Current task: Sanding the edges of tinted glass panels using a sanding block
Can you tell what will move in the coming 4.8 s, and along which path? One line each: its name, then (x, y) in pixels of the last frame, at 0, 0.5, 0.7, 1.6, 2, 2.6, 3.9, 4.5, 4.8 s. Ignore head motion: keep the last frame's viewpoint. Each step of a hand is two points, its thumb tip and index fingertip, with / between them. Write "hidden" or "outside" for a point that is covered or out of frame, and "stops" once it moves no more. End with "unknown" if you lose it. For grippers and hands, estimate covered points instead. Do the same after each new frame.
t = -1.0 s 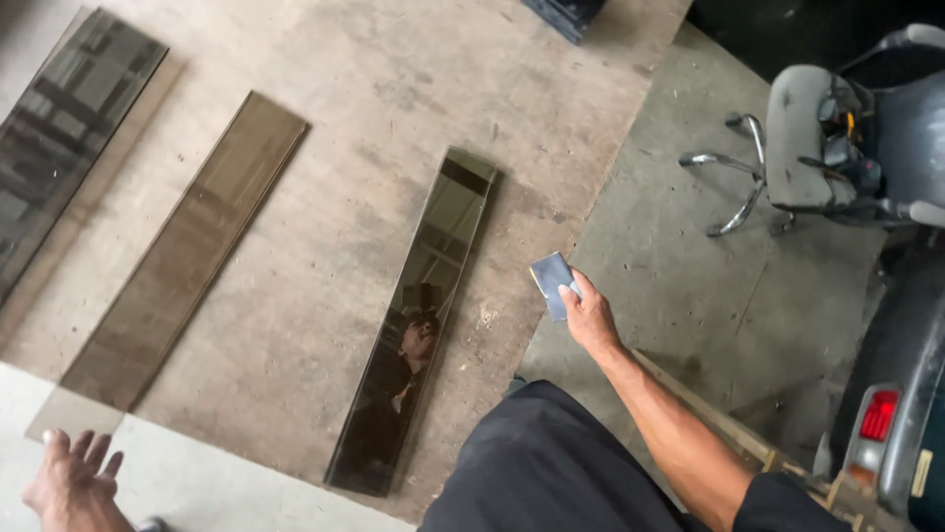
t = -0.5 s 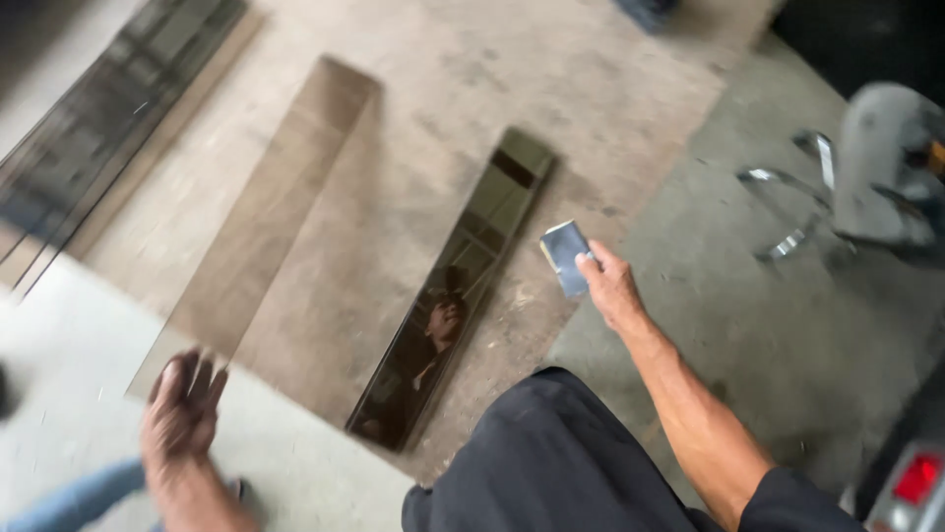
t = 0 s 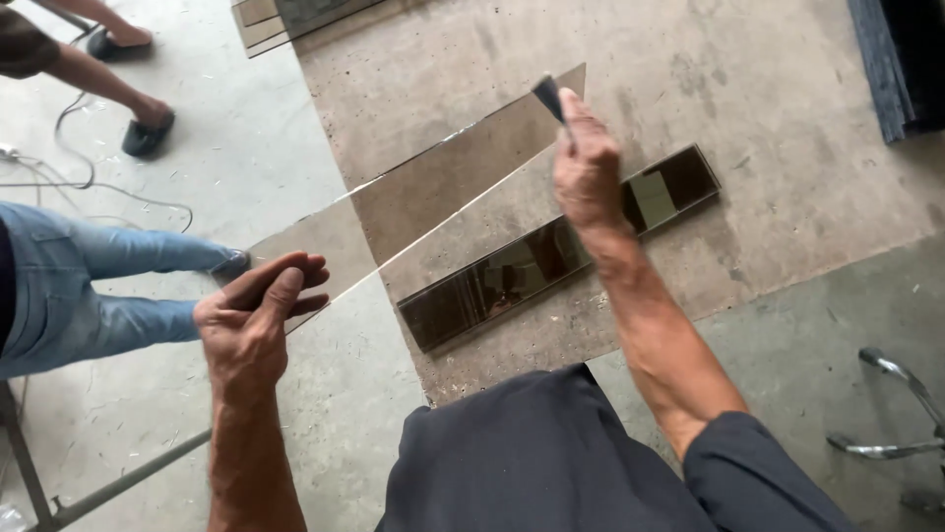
long tinted glass panel: (413, 204) (413, 212) (418, 207) (402, 214) (396, 234) (402, 238) (440, 228) (443, 215) (414, 160)
dark gray sanding block: (552, 100) (534, 81) (464, 121) (282, 226) (222, 297) (330, 253) (581, 103) (620, 94) (668, 170)
left hand: (300, 267)/(300, 254) (304, 286)/(303, 274) (300, 287)/(300, 273) (307, 285)/(305, 275) (311, 299)/(308, 290) (315, 303)/(315, 303) (319, 320)/(315, 299) (316, 311)/(316, 293) (283, 199)/(228, 86)
right hand: (562, 133)/(556, 98) (545, 118)/(527, 85) (502, 146)/(481, 118) (362, 241)/(313, 211) (289, 304)/(234, 289) (394, 277)/(326, 254) (616, 118)/(585, 96) (634, 120)/(610, 98) (680, 181)/(677, 177)

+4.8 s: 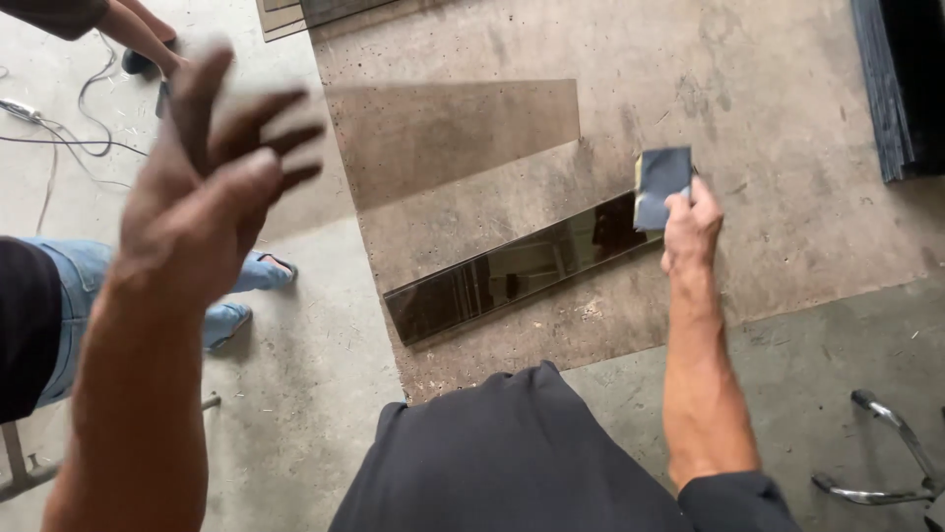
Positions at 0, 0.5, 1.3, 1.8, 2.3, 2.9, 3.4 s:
long tinted glass panel: (399, 145) (371, 180) (328, 236) (319, 247) (322, 251) (302, 272) (306, 275)
dark gray sanding block: (663, 186) (628, 257) (518, 110) (498, 108) (324, 191) (292, 212) (153, 345)
right hand: (674, 198)/(672, 194) (641, 257)/(635, 252) (530, 135)/(533, 96) (507, 135)/(491, 101) (390, 211)/(347, 181) (321, 254)/(253, 233) (248, 338)/(170, 329)

